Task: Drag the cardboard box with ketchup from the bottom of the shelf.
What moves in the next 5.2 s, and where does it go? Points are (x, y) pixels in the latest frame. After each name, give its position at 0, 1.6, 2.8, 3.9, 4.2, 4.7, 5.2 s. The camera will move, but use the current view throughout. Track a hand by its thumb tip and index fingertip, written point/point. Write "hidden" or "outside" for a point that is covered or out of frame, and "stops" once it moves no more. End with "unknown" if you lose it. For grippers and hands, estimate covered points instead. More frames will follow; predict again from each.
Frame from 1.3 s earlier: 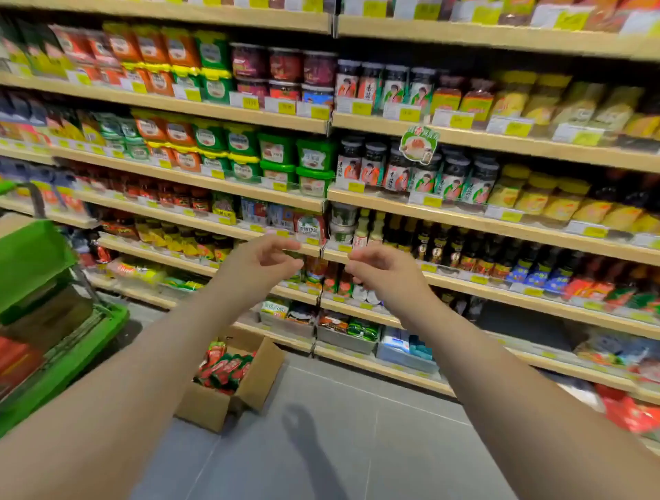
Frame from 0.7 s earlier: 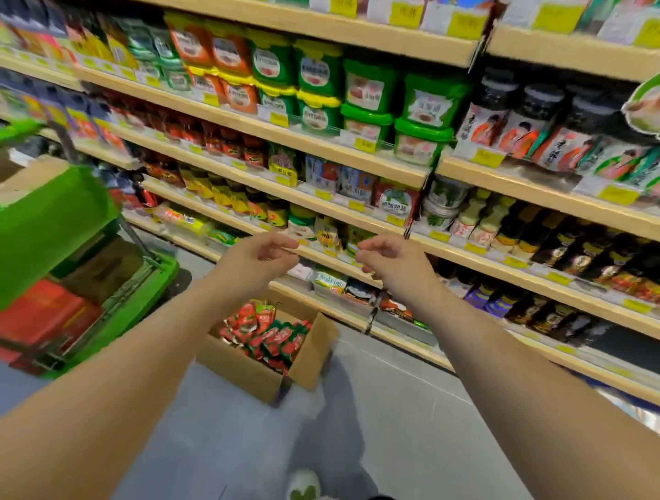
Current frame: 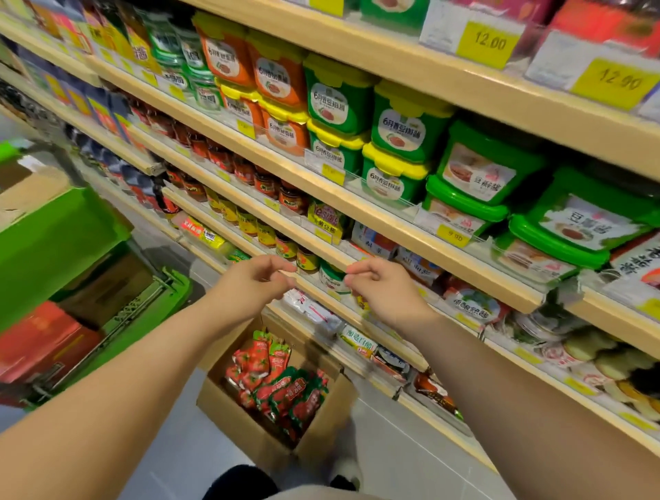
open cardboard box: (276, 392) (276, 392) (284, 388) (303, 425) (301, 458) outside outside
left hand: (292, 276)/(297, 269) (242, 277)/(246, 275) (271, 325)/(281, 317) (294, 339)/(299, 338) (298, 349)/(307, 344) (360, 408)/(356, 405) (519, 488)/(508, 485)
right hand: (346, 273)/(343, 270) (267, 320)/(266, 316) (259, 408)/(270, 423) (264, 481)/(281, 483) outside outside outside

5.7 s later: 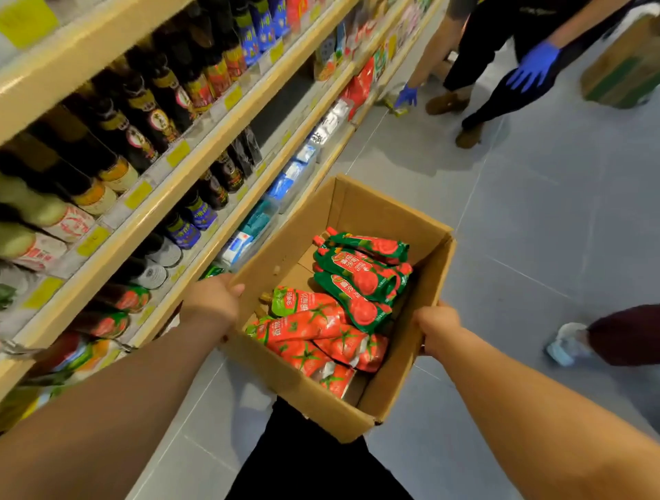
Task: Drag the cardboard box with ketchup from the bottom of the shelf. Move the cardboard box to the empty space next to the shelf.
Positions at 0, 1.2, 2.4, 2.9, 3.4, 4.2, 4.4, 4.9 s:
open cardboard box: (338, 307) (314, 299) stops
left hand: (238, 281)/(236, 284) (260, 295)/(259, 300) (274, 231)/(278, 222) (339, 174)/(335, 168) (392, 174)/(385, 164) (347, 135)/(333, 136) (369, 148)/(355, 152) (339, 229)/(332, 232)
right hand: (420, 319)/(414, 306) (354, 302)/(351, 294) (351, 230)/(355, 222) (412, 169)/(409, 164) (462, 148)/(458, 143) (385, 83)/(373, 89) (386, 91)/(376, 98) (337, 188)/(332, 191)

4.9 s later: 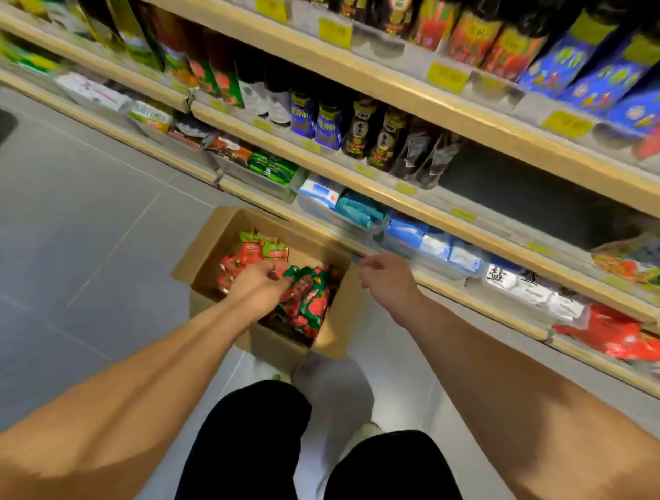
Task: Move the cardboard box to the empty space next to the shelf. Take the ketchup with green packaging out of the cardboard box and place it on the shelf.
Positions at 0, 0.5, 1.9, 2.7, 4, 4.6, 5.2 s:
green ketchup pouch: (297, 293) (303, 292) (346, 248) (557, 230) (613, 199) (607, 203) (607, 203)
left hand: (292, 276)/(292, 269) (313, 299)/(306, 292) (333, 264)/(337, 256) (528, 241)/(535, 226) (561, 225)/(576, 211) (530, 235)/(536, 221) (338, 273)/(333, 265)
right hand: (360, 270)/(355, 264) (336, 275)/(334, 269) (340, 248)/(345, 244) (528, 252)/(548, 236) (577, 234)/(585, 235) (543, 257)/(545, 249) (368, 281)/(366, 273)

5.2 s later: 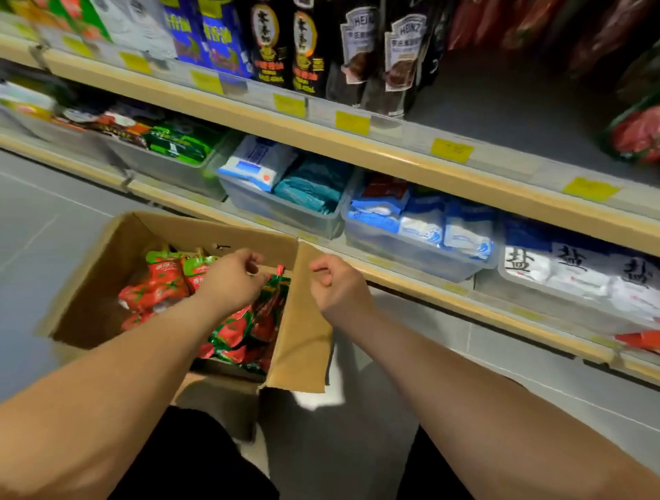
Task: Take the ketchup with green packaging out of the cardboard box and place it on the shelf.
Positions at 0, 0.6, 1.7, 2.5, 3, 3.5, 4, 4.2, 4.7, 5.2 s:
green ketchup pouch: (239, 320) (227, 306) (241, 253) (582, 122) outside outside outside outside outside outside
left hand: (267, 276)/(260, 265) (232, 302)/(223, 291) (245, 273)/(244, 279) (539, 151)/(533, 130) (645, 151)/(624, 131) (621, 164)/(634, 149) (615, 154)/(635, 136) (620, 155)/(646, 126) (453, 197)/(469, 183) (242, 280)/(244, 273)
right hand: (311, 279)/(309, 268) (238, 328)/(236, 329) (250, 304)/(250, 285) (553, 161)/(555, 139) (658, 171)/outside outside outside outside (481, 231)/(479, 211) (265, 278)/(264, 268)

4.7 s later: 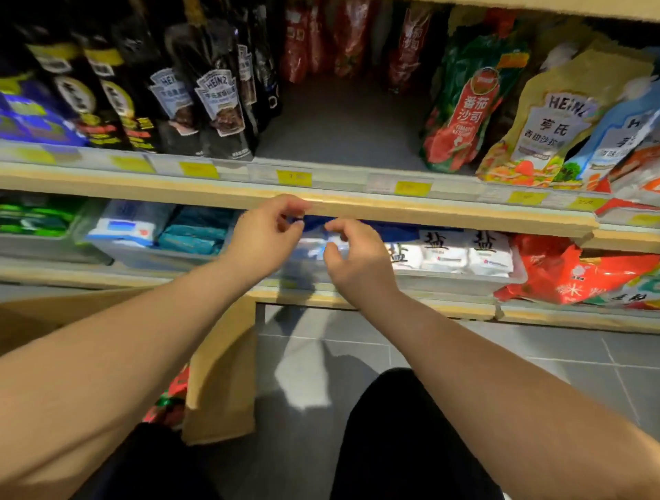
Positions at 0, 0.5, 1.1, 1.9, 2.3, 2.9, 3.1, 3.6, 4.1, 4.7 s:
green ketchup pouch: hidden (150, 365) (169, 360) (164, 353) (139, 329) (263, 198) (345, 154) (460, 136) (452, 115) (476, 131)
left hand: (301, 222)/(312, 207) (133, 347)/(136, 338) (154, 347)/(159, 370) (158, 351)/(158, 380) (137, 331)/(144, 351) (276, 240)/(266, 224) (360, 191)/(345, 182) (469, 154)/(466, 137) (454, 155)/(433, 138) (318, 248)/(318, 226)
right hand: (331, 246)/(328, 229) (155, 339)/(154, 328) (156, 380)/(172, 383) (143, 382)/(156, 374) (133, 364)/(133, 355) (267, 271)/(274, 229) (354, 213)/(363, 174) (485, 164)/(484, 144) (484, 153)/(490, 158) (352, 247)/(349, 246)

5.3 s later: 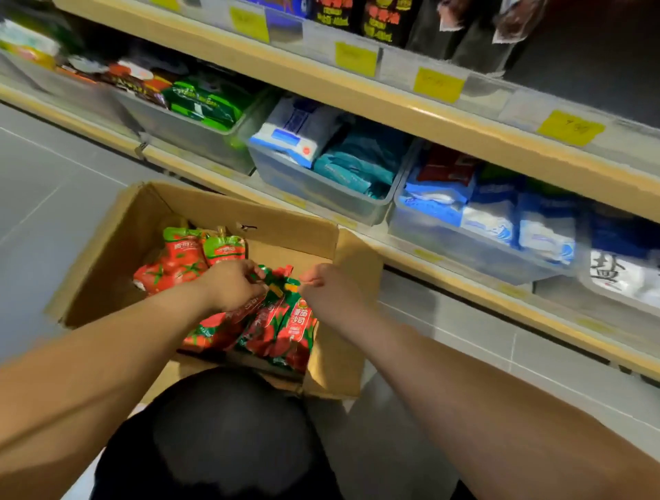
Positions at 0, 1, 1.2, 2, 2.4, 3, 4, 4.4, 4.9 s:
green ketchup pouch: (232, 314) (235, 307) (240, 294) (357, 205) (621, 107) outside outside outside outside
left hand: (269, 287)/(263, 280) (232, 319)/(228, 297) (239, 310)/(235, 289) (350, 256)/(338, 205) (539, 187)/(521, 158) outside outside outside (525, 159)/(518, 147)
right hand: (303, 284)/(298, 278) (245, 297)/(253, 303) (250, 280)/(257, 287) (343, 277)/(353, 243) (543, 197)/(567, 146) outside outside outside (553, 202)/(539, 175)

